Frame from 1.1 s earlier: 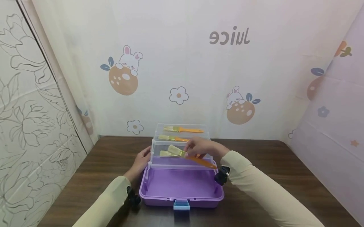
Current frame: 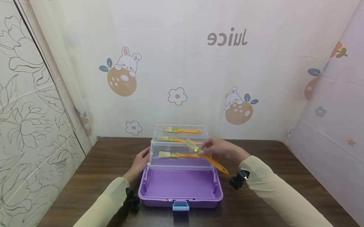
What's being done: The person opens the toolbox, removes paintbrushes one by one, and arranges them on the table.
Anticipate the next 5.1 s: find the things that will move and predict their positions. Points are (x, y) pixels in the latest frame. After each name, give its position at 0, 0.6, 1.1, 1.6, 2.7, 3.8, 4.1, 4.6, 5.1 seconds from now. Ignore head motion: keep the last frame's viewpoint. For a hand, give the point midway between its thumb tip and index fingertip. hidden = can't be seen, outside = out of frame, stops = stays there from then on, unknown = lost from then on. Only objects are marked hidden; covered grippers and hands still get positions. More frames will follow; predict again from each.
orange-handled paintbrush: (206, 157) (216, 157) (222, 157) (226, 157) (226, 164) (222, 169) stops
right hand: (206, 154) (216, 152) (223, 151) (228, 151) (230, 160) (227, 165) stops

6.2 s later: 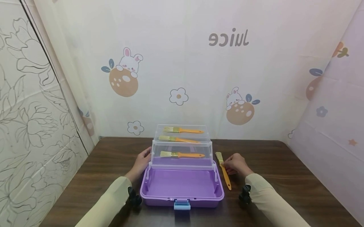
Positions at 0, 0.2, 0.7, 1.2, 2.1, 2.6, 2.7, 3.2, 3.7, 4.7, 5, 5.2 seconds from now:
right hand: (230, 167) (231, 165) (231, 160) (227, 152) (215, 145) (202, 145) (199, 145) (190, 149) (187, 156) stops

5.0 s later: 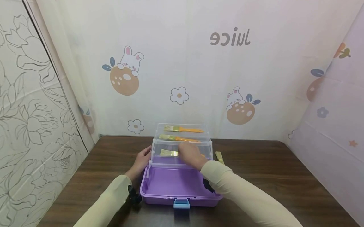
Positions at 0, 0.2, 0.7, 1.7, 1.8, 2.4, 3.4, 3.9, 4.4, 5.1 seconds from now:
orange-handled paintbrush: (177, 154) (178, 154) (177, 155) (179, 153) (179, 152) (187, 153) (193, 147) (198, 147) (207, 147) (215, 147)
right hand: (187, 156) (186, 155) (184, 155) (183, 155) (184, 154) (188, 152) (194, 146) (200, 143) (209, 143) (217, 143)

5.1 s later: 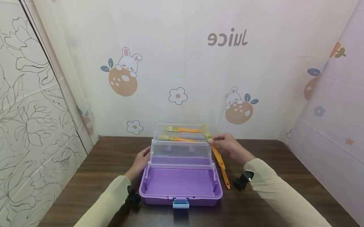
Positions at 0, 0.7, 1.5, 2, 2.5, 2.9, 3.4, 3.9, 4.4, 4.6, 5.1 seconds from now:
orange-handled paintbrush: (213, 147) (223, 150) (233, 157) (234, 162) (235, 164) (235, 166) (234, 168) stops
right hand: (215, 142) (226, 145) (238, 153) (241, 157) (243, 160) (242, 163) (240, 166) stops

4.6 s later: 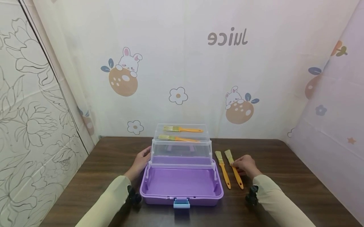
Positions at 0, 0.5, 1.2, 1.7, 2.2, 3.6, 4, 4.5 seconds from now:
right hand: (240, 167) (241, 167) (241, 167) (242, 166) (241, 160) (216, 131) (208, 129) (198, 129)

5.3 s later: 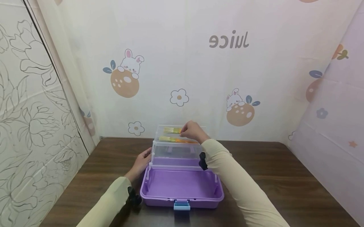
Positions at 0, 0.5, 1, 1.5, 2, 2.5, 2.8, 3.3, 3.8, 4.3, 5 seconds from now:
orange-handled paintbrush: (179, 140) (177, 140) (177, 140) (177, 139) (177, 137) (179, 136) (183, 134) (193, 134) (202, 134) (209, 136) (219, 140)
right hand: (186, 136) (182, 141) (181, 141) (182, 141) (182, 139) (182, 136) (185, 135) (194, 133) (203, 131) (211, 132) (222, 137)

